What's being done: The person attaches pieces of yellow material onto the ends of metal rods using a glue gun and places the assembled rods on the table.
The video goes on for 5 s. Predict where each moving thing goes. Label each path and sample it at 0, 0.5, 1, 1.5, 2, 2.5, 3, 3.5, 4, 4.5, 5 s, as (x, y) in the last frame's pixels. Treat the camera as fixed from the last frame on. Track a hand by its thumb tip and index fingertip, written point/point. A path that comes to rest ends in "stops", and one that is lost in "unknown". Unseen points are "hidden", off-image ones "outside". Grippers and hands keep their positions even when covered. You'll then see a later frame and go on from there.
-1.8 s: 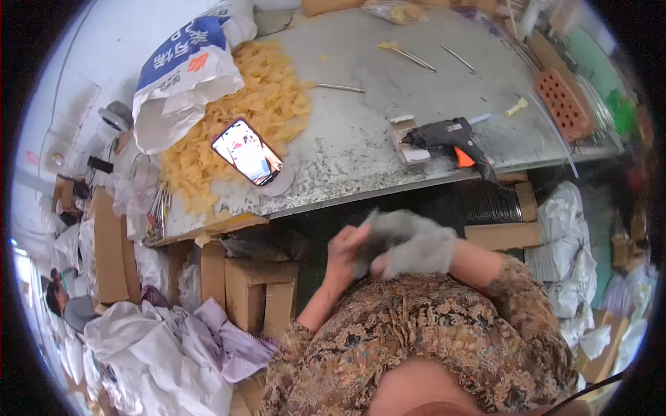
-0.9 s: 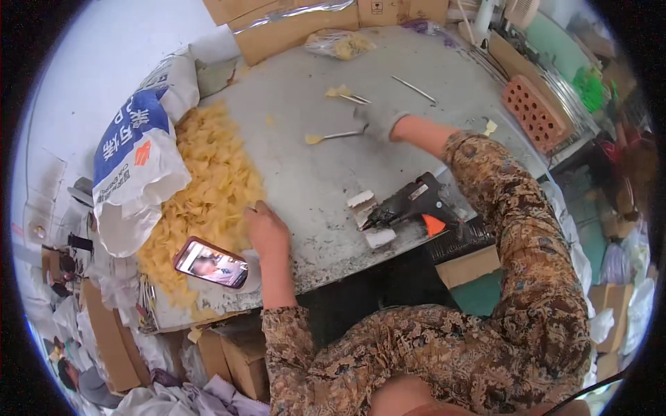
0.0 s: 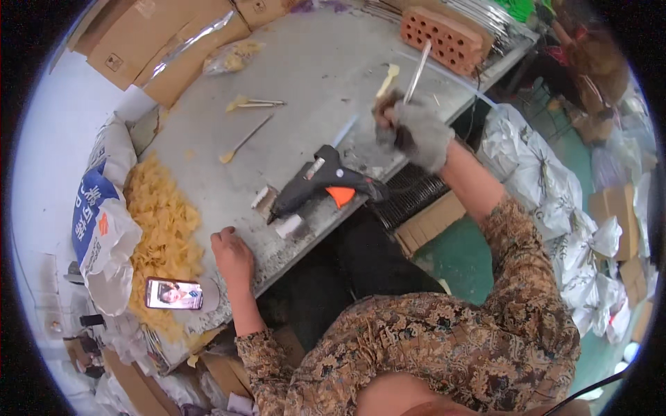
metal rod: (415, 78) (366, 88) (479, 74) (436, 73) (438, 80) (455, 109) (474, 146) (491, 191) (475, 206) (468, 209) (483, 150)
bunch of small screws: hidden hidden hidden (435, 98) (429, 95) (438, 146) (431, 158) (430, 161) (437, 186) (442, 218) hidden
left hand: (236, 241)/(230, 231) (231, 247)/(227, 243) (229, 244)/(221, 241) (303, 265)/(302, 255) (437, 151)/(448, 150) (432, 135)/(437, 127) (429, 143)/(433, 136) (427, 147)/(434, 139) (424, 159)/(456, 163) (433, 199)/(458, 171) (277, 224)/(278, 201)
right hand: (388, 112)/(381, 107) (384, 92)/(385, 87) (472, 89)/(470, 89) (443, 83)/(445, 80) (434, 82)/(431, 78) (439, 129)/(434, 128) (448, 113)/(441, 112) (469, 185)/(464, 182) (465, 199)/(453, 194) (465, 199)/(445, 193) (465, 158)/(454, 156)

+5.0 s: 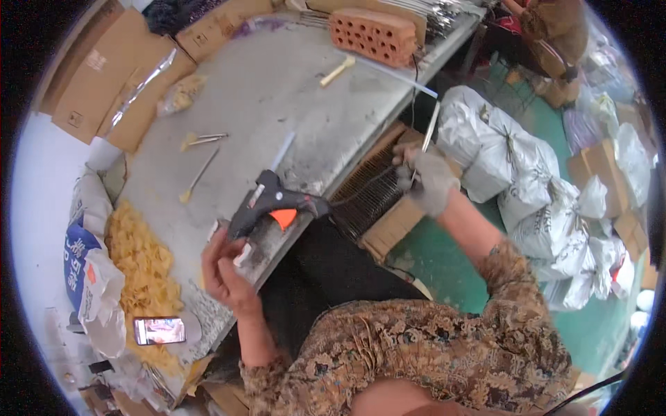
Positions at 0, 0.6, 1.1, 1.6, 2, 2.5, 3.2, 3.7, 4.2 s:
metal rod: (428, 136) (363, 63) (310, 54) (298, 93) (276, 105) (352, 42) (259, 193) (276, 186) (281, 187)
cream plastic stick: (337, 71) (337, 71) (309, 60) (293, 56) stops
thin metal chain: hidden hidden hidden hidden (299, 165) (394, 108) (292, 241) (302, 237) (307, 234)
left hand: (221, 255)/(219, 233) (226, 272)/(221, 264) (228, 275)/(223, 267) (229, 273)/(222, 265) (222, 272)/(217, 265) (228, 279)/(222, 272) (289, 244)/(290, 236) (300, 245)/(301, 234) (302, 245)/(306, 238)
right hand: (407, 150)/(396, 150) (375, 68)/(379, 64) (321, 64)/(322, 60) (314, 91)/(318, 85) (285, 142)/(284, 142) (354, 64)/(354, 70) (284, 235)/(284, 223) (299, 229)/(300, 219) (307, 232)/(305, 221)

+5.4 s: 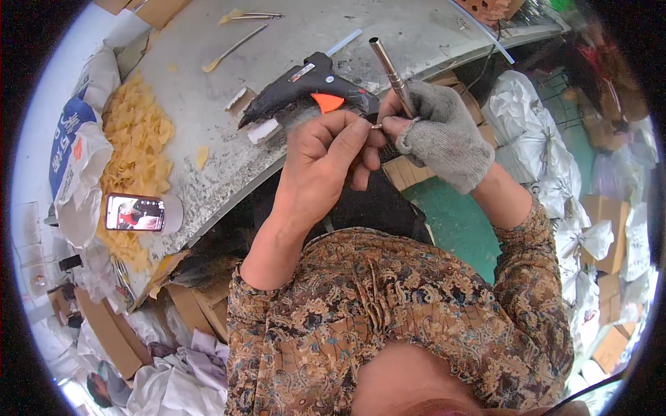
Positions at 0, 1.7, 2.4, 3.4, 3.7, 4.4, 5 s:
metal rod: (395, 83) (350, 133) (337, 190) (348, 190) (347, 189) (340, 193) (375, 41)
thin metal chain: (377, 127) (326, 162) hidden hidden hidden hidden hidden
left hand: (365, 120)/(376, 143) (315, 168)/(313, 168) (126, 291)/(130, 289) (157, 223)/(143, 231) (181, 218)/(171, 217) (163, 233)/(157, 235) (134, 117)/(115, 125)
right hand: (386, 122)/(383, 123) (335, 170)/(335, 167) (343, 203)/(345, 202) (349, 205)/(349, 204) (351, 206)/(351, 205) (345, 209)/(345, 207) (389, 47)/(386, 40)

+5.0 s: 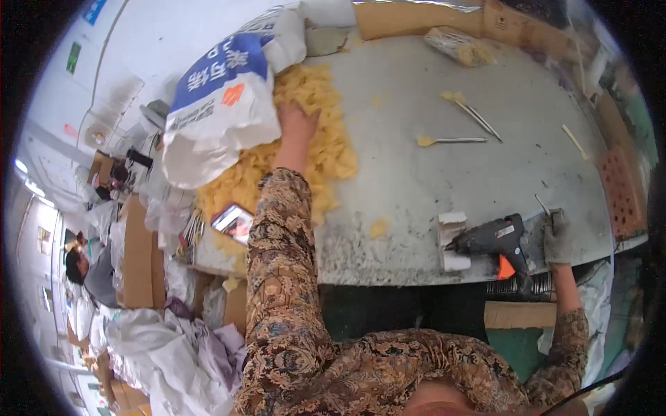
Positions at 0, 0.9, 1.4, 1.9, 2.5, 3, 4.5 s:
metal rod: (545, 209) (546, 202) (538, 249) (521, 252) (520, 249) (518, 243) (518, 253)
pile of yellow pieces: (310, 140) (333, 162) (334, 164) (330, 161) (329, 167) (327, 174) (327, 174)
yellow piece: hidden hidden hidden hidden (380, 223) (418, 254) (424, 254)
left hand: (318, 111)/(294, 100) (361, 154)/(354, 139) (363, 166)/(345, 156) (359, 169)/(337, 165) (389, 193)/(387, 201) (410, 238)/(417, 236) (427, 250)/(428, 248)
right hand: (550, 221)/(552, 213) (549, 210)/(552, 207) (536, 263)/(537, 255) (522, 267)/(532, 263) (523, 265)/(531, 260) (510, 264)/(525, 257) (520, 281)/(530, 262)

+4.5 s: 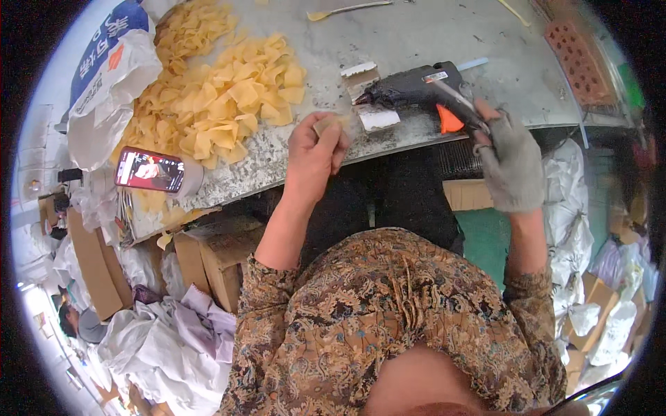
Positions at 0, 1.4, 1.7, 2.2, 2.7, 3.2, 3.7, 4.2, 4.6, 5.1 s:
metal rod with yellow tip: (353, 7) (353, 7) (353, 7) (346, 9) outside stops
metal rod: (462, 102) (382, 155) (380, 23) (358, 20) outside stops
yellow piece: (333, 124) (340, 159) (345, 25) (335, 22) outside stops
yellow piece: hidden hidden hidden hidden hidden hidden hidden hidden (280, 114) (314, 135)
bunch of metal rods: hidden hidden hidden hidden hidden hidden hidden (492, 175) (532, 177) (530, 68)
left hand: (337, 120)/(340, 119) (339, 152)/(343, 136) (298, 123)/(294, 106) (296, 116)/(290, 97) (287, 119)/(281, 113) (303, 115)/(293, 102) (311, 119)/(302, 107) (297, 114)/(298, 103) (280, 115)/(279, 106) (319, 127)/(317, 118)
right hand: (475, 135)/(481, 110) (397, 166)/(401, 153) (394, 23)/(397, 19) (368, 13)/(358, 3) outside (478, 175)/(479, 174) (462, 161)/(469, 158) (492, 161)/(486, 159) (554, 162)/(548, 168) (502, 72)/(502, 74)

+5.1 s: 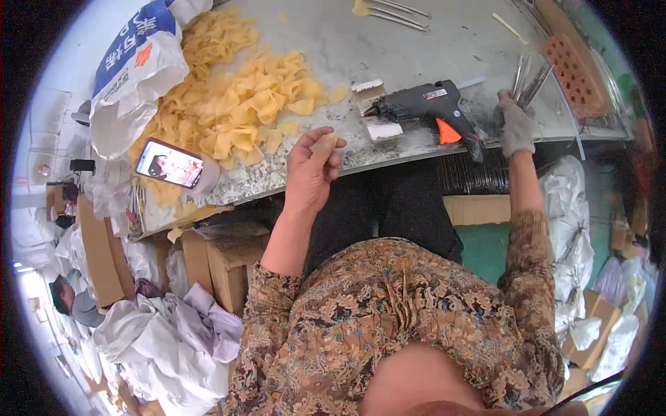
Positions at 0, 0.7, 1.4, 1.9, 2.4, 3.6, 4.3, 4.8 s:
yellow piece: (326, 145) (351, 127) (352, 126) (341, 153) (341, 167) (371, 20) stops
yellow piece: hidden hidden hidden hidden hidden (309, 101) (319, 129) (329, 126)
bunch of metal rods: (526, 87) (445, 112) (443, 114) (446, 120) (403, 149) (526, 95) (468, 107) (482, 106)
metal rod: hidden (438, 116) (436, 119) (439, 126) (383, 170) (404, 34) stops
left hand: (330, 139)/(329, 131) (355, 123)/(357, 123) (356, 120)/(357, 126) (335, 144)/(340, 152) (333, 151)/(345, 164) (317, 104)/(313, 101) (320, 133)/(320, 120) (330, 131)/(319, 123)
right hand: (499, 92)/(500, 94) (442, 146)/(469, 129) (449, 145)/(468, 130) (460, 144)/(466, 142) (412, 177)/(416, 171) (516, 89)/(507, 89) (471, 126)/(481, 120) (484, 130)/(490, 124)

